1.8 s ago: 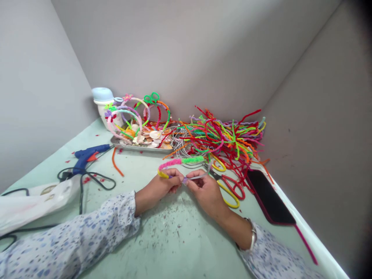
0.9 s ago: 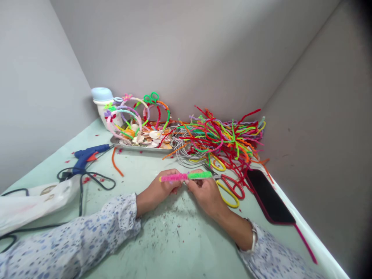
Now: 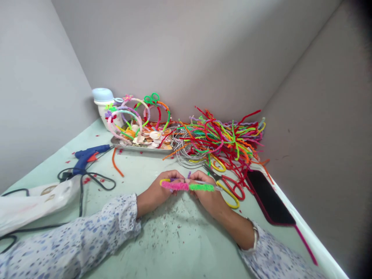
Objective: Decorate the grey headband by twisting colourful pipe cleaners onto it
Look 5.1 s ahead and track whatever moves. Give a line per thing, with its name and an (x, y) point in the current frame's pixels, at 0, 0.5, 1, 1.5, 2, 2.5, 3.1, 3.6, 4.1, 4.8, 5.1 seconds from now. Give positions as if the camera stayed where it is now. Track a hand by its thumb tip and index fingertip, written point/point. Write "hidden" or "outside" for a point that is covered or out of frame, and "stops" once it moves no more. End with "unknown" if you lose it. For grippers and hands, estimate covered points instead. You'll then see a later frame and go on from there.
grey headband wrapped with colourful pipe cleaners: (186, 187) (188, 185) (188, 183) (187, 182) (184, 180) (180, 170) (175, 171) (180, 177) stops
left hand: (187, 182)/(185, 185) (186, 184)/(185, 186) (185, 183)/(184, 185) (185, 183)/(184, 185) (182, 182)/(181, 186) (183, 176)/(176, 187) (181, 176)/(174, 185) (181, 176)/(180, 184) (182, 176)/(180, 185) (183, 177)/(182, 184) (184, 178)/(180, 187)
right hand: (188, 181)/(191, 184) (190, 181)/(191, 186) (191, 182)/(191, 187) (190, 181)/(192, 187) (190, 179)/(192, 183) (189, 177)/(189, 178) (188, 182)/(187, 181) stops

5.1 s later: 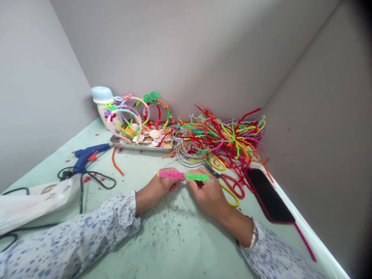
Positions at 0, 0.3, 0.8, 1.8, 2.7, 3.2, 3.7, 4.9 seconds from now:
grey headband wrapped with colourful pipe cleaners: (182, 176) (183, 175) (182, 177) (185, 175) (189, 180) stops
right hand: (192, 179)/(185, 178) (193, 178)/(186, 178) (193, 179)/(187, 181) (194, 177)/(195, 186) (192, 179)/(191, 186) (192, 179)/(191, 186) (191, 179)/(192, 188) (192, 179)/(195, 188)

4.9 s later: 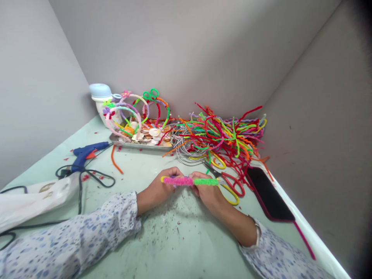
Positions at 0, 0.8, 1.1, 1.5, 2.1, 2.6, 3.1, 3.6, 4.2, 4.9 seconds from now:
grey headband wrapped with colourful pipe cleaners: (190, 182) (188, 178) (180, 165) (181, 166) (184, 174) (186, 179) (186, 180) (188, 180) (187, 178) (180, 167)
left hand: (183, 181)/(182, 184) (182, 180)/(181, 184) (182, 172)/(178, 183) (182, 173)/(177, 184) (183, 176)/(178, 185) (184, 178)/(182, 183) (183, 178)/(182, 183) (184, 180)/(183, 184) (184, 179)/(180, 185) (182, 174)/(178, 184)
right hand: (193, 178)/(196, 187) (192, 177)/(193, 188) (188, 179)/(186, 180) (188, 179)/(186, 175) (187, 177)/(191, 185) (189, 180)/(191, 183) (187, 179)/(190, 182) (189, 179)/(191, 183) (190, 179)/(192, 184) (187, 178)/(185, 177)

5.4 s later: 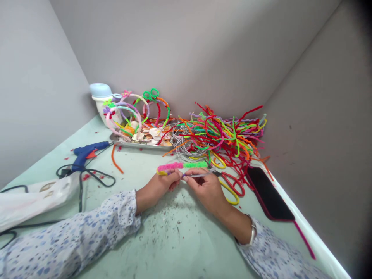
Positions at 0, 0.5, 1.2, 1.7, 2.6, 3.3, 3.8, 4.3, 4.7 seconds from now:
grey headband wrapped with colourful pipe cleaners: (181, 165) (183, 172) (184, 178) (185, 177) (190, 179) (191, 180) (189, 182) (194, 183) (193, 177)
left hand: (182, 173)/(179, 183) (183, 175)/(178, 184) (184, 176)/(182, 182) (184, 176)/(180, 182) (183, 178)/(181, 182) (183, 179)/(182, 182) (184, 175)/(181, 181) (183, 175)/(182, 181) (183, 181)/(183, 184)
right hand: (187, 176)/(185, 174) (187, 176)/(186, 178) (188, 177)/(187, 177) (193, 174)/(189, 178) (193, 175)/(194, 185) (193, 175)/(195, 187) (192, 173)/(193, 186) (191, 173)/(195, 187) (190, 176)/(197, 189)

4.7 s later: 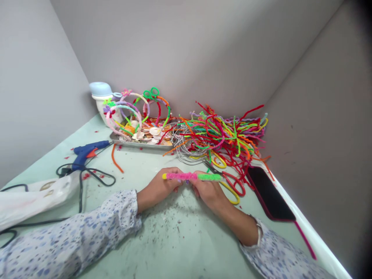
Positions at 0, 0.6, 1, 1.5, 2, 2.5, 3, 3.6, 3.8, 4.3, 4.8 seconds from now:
grey headband wrapped with colourful pipe cleaners: (194, 177) (183, 164) (185, 168) (184, 173) (185, 174) (188, 177) (189, 179) (194, 186) (194, 186) (185, 168) (184, 170)
right hand: (191, 176)/(197, 189) (187, 180)/(186, 175) (187, 179)/(186, 177) (189, 177)/(190, 181) (188, 179)/(188, 178) (189, 180)/(190, 181) (188, 182)/(189, 179) (189, 178)/(190, 179) (189, 178)/(190, 180) (187, 178)/(187, 178) (188, 179)/(185, 177)

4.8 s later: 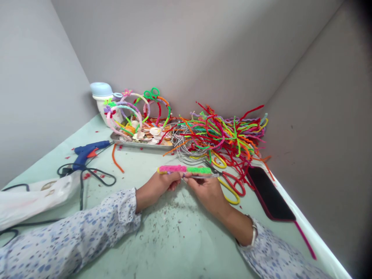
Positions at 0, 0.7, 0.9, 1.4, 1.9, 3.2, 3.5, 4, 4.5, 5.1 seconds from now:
grey headband wrapped with colourful pipe cleaners: (184, 169) (190, 178) (189, 180) (189, 178) (189, 184) (191, 195) (191, 199) (191, 219) (188, 222) (182, 218)
left hand: (182, 174)/(178, 185) (183, 177)/(182, 181) (184, 173)/(182, 179) (183, 179)/(183, 180) (185, 173)/(183, 179) (185, 175)/(182, 179) (184, 175)/(182, 178) (188, 177)/(187, 176) (186, 169)/(183, 175) (182, 163)/(183, 173)
right hand: (188, 178)/(184, 176) (188, 177)/(185, 175) (189, 178)/(185, 174) (188, 178)/(186, 173) (188, 177)/(187, 175) (189, 175)/(188, 181) (188, 173)/(187, 182) (193, 169)/(193, 172) (194, 170)/(194, 171) (197, 167)/(199, 169)

